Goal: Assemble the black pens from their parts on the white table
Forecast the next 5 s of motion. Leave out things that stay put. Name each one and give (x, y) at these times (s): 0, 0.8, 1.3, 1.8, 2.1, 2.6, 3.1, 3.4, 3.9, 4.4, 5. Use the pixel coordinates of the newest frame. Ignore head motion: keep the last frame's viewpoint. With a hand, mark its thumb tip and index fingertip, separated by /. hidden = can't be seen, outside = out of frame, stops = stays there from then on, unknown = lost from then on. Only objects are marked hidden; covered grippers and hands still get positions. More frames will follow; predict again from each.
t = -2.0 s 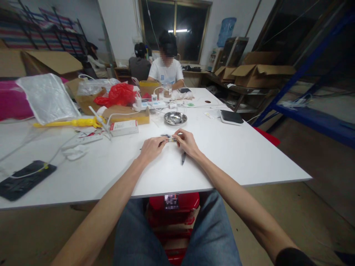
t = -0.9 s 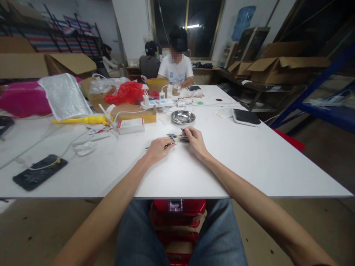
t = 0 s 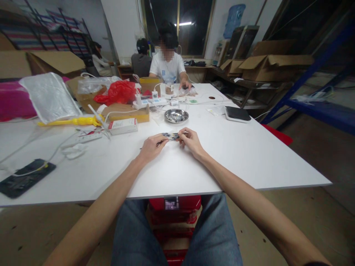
black pen barrel: (183, 134) (176, 138) (173, 143) hidden hidden hidden hidden hidden hidden hidden hidden
left hand: (168, 141)/(169, 143) (164, 143)/(169, 138) (164, 149)/(172, 131) (161, 141)/(168, 127) (166, 139)/(165, 140) (169, 144)/(169, 143) (170, 144)/(169, 144) (170, 143)/(170, 143) (171, 142)/(171, 141) (166, 140)/(167, 141) (165, 140)/(163, 140)
right hand: (178, 133)/(179, 135) (172, 140)/(173, 138) (168, 144)/(165, 144) (172, 134)/(173, 143) (175, 132)/(177, 137) (169, 139)/(171, 141) (171, 137)/(174, 145) (169, 140)/(172, 142) (170, 138)/(174, 144) (171, 135)/(173, 142) (170, 140)/(169, 140)

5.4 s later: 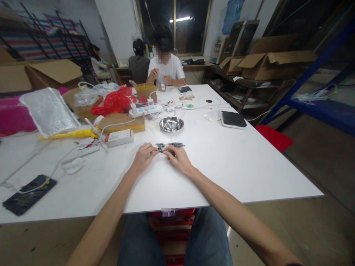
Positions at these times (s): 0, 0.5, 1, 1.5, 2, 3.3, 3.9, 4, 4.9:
left hand: (159, 151)/(158, 154) (162, 152)/(162, 153) (163, 152)/(163, 152) (159, 148)/(161, 142) (160, 149)/(162, 151) (162, 155)/(161, 155) (162, 158)/(161, 157) (162, 157)/(162, 154) (165, 154)/(164, 142)
right hand: (163, 152)/(163, 153) (166, 148)/(163, 152) (167, 146)/(166, 152) (170, 146)/(168, 148) (172, 149)/(171, 150) (167, 153)/(172, 157) (167, 157)/(171, 155) (168, 157)/(172, 154) (171, 148)/(170, 142)

